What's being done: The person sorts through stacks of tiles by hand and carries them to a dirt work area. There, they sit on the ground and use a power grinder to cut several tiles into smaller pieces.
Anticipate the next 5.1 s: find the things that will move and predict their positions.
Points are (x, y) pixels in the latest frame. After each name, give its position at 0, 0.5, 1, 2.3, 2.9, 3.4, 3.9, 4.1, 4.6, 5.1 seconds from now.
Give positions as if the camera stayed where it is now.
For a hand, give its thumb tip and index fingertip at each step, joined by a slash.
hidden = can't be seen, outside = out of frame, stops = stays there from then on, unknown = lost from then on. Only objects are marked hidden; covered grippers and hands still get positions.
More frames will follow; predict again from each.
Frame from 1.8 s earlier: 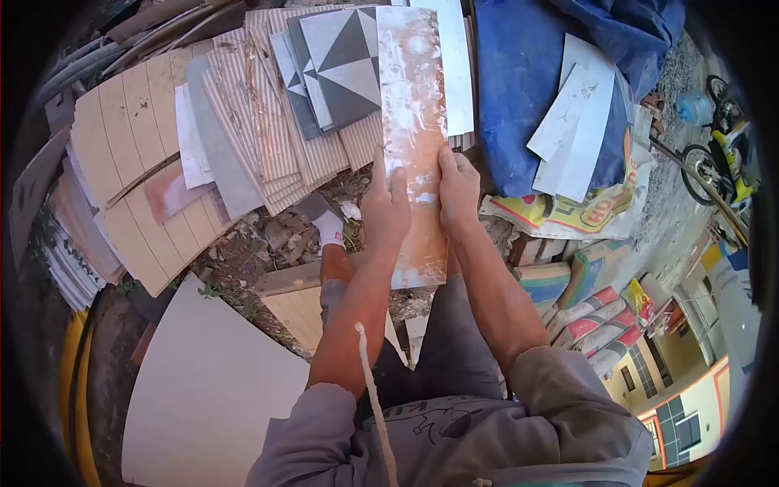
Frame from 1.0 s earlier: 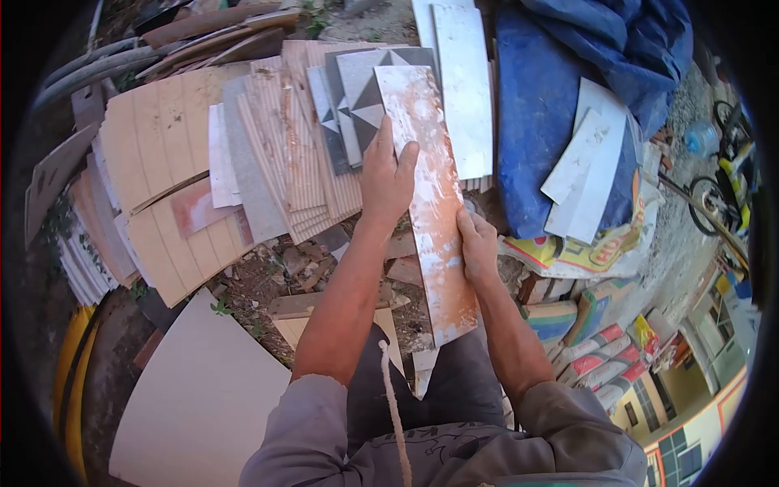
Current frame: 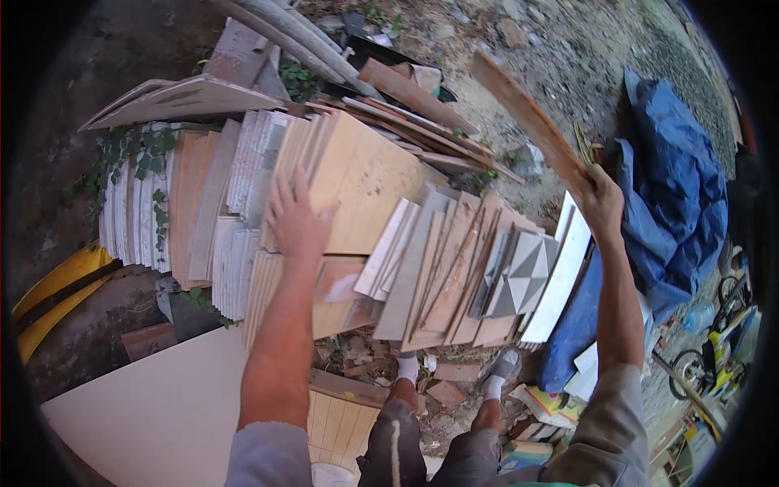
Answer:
orange-stained long tile strip: (554, 146) (389, 95) (380, 109) (344, 97) hidden hidden hidden hidden hidden hidden
left hand: (334, 205)/(297, 168) (334, 205)/(297, 168) (336, 207)/(300, 169) (333, 205)/(299, 167) (314, 198)/(294, 167) (306, 225)/(285, 194) (343, 377)/(336, 362) (339, 395)/(338, 384) (317, 393)/(317, 386) (328, 399)/(329, 393)
right hand: (581, 178)/(587, 179) (426, 107)/(429, 106) (429, 119)/(435, 113) (400, 223)/(420, 198) (398, 223)/(421, 199) (427, 308)/(443, 289) (400, 360)/(408, 353) (394, 344)/(411, 334) (404, 403)/(419, 395) (422, 401)/(441, 385)

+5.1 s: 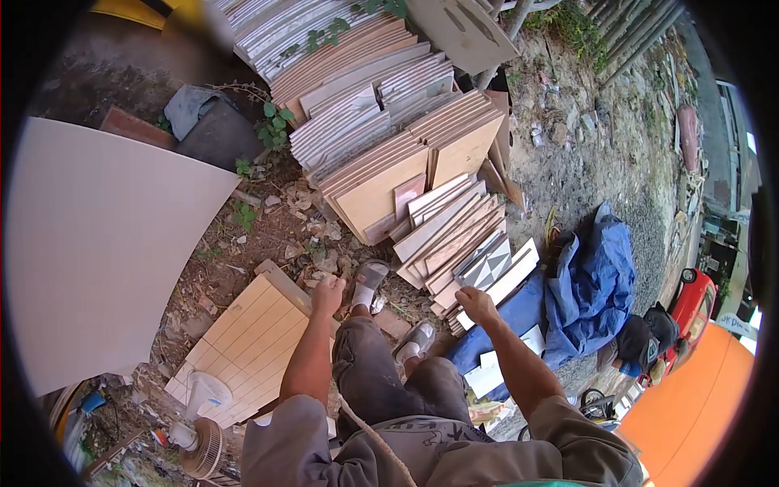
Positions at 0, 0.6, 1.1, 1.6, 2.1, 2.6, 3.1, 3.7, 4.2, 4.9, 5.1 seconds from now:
left hand: (343, 280)/(335, 278) (354, 303)/(348, 304) (367, 374)/(362, 372) (326, 347)/(326, 347) (293, 179)/(285, 180) (317, 178)/(315, 177) (318, 180)/(315, 179) (316, 179)/(315, 175) (313, 204)/(314, 206) (305, 132)/(284, 151) (308, 137)/(291, 145)
right hand: (458, 293)/(462, 291) (469, 318)/(470, 313) (511, 361)/(514, 361) (473, 335)/(474, 329) (397, 201)/(405, 184) (356, 159)/(363, 151) (359, 167)/(367, 159) (356, 162)/(362, 154) (355, 162)/(362, 152) unknown

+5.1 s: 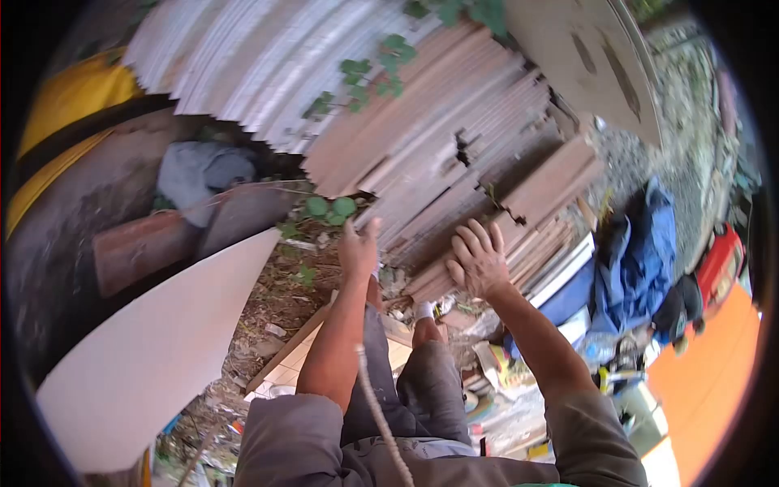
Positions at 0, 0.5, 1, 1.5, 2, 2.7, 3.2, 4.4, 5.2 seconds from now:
left hand: (376, 218)/(351, 217) (394, 210)/(367, 209) (393, 211)/(371, 214) (394, 210)/(376, 208) (358, 126)/(317, 87) (364, 143)/(332, 91) (365, 150)/(318, 96) (430, 286)/(413, 271) (468, 312)/(451, 291)
right hand: (450, 262)/(456, 239) (449, 264)/(456, 239) (449, 264)/(457, 242) (449, 262)/(456, 241) (450, 263)/(456, 241) (455, 263)/(457, 240) (453, 264)/(456, 242) (483, 436)/(477, 426) (468, 442)/(462, 434)

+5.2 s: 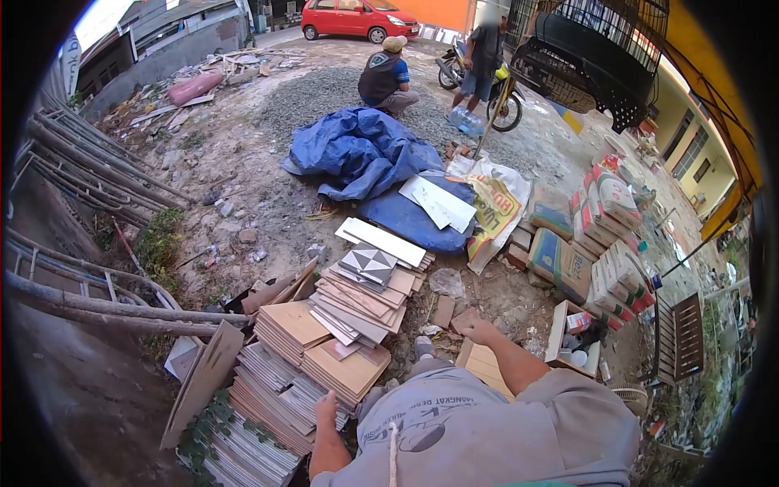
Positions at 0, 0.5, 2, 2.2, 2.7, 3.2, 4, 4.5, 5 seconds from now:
bundle of white tile strips: (439, 203) (439, 203) (439, 203) (439, 203) (439, 203) (435, 204) (439, 200) (481, 205) (540, 221)
left hand: (332, 390)/(333, 395) (329, 399)/(329, 403) (414, 302)/(410, 307) (406, 264)/(399, 272) (425, 234)/(416, 242) (429, 207)/(425, 218) (433, 205)/(432, 216) (484, 207)/(473, 217) (530, 222)/(538, 231)
right hand: (461, 331)/(468, 328) (479, 345)/(488, 343) (518, 312)/(522, 315) (526, 324)/(530, 329) (510, 287)/(514, 292) (457, 200)/(461, 198) (463, 202)/(465, 205) (499, 215)/(501, 221) (554, 228)/(558, 233)

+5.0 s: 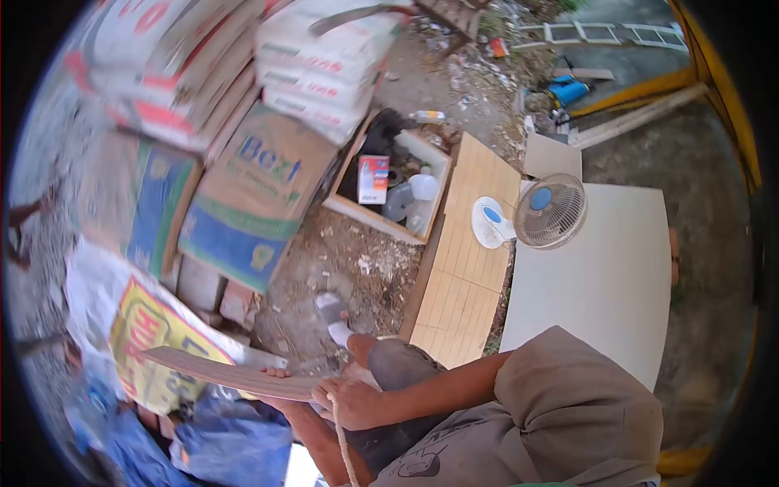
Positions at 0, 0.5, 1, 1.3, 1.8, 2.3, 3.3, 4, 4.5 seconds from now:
bundle of white tile strips: (243, 377) (255, 276) (200, 223) (168, 257) (243, 350) (270, 439) hidden hidden hidden
left hand: (243, 387)/(261, 369) (237, 283)/(264, 272) (188, 229)/(220, 215) (150, 249)/(172, 230) (210, 356)/(214, 324) (250, 443)/(239, 412) unknown
right hand: (323, 417)/(322, 397) (387, 317)/(389, 299) (419, 258)/(429, 258) (421, 217)/(425, 215) (440, 126)/(444, 124) (374, 158)/(377, 146) (136, 206)/(158, 189) unknown

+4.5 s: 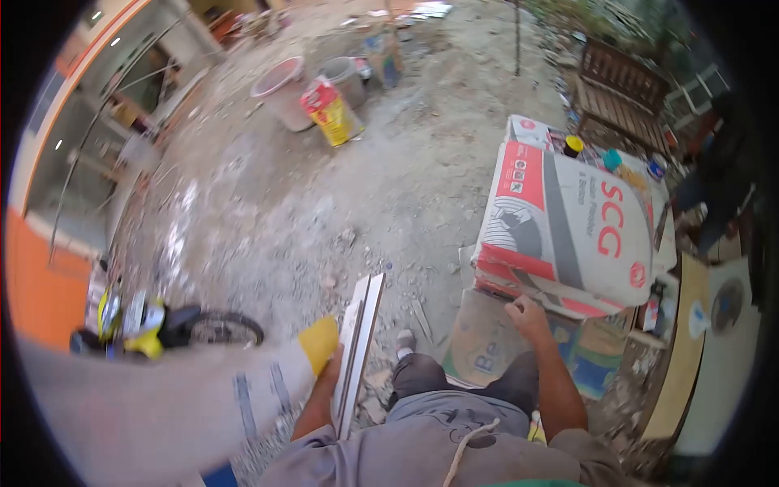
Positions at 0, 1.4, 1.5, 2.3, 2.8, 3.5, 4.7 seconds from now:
bundle of white tile strips: (354, 353) (366, 131) (369, 123) (404, 30) (400, 10) outside outside
left hand: (335, 340)/(352, 356) (351, 120)/(352, 141) (357, 113)/(355, 132) (393, 24)/(389, 35) (390, 7)/(390, 15) outside outside
right hand: (507, 308)/(514, 307) (443, 88)/(448, 97) (442, 85)/(448, 94) (490, 77)/(495, 82) (459, 9)/(464, 13) (440, 11)/(441, 12) outside

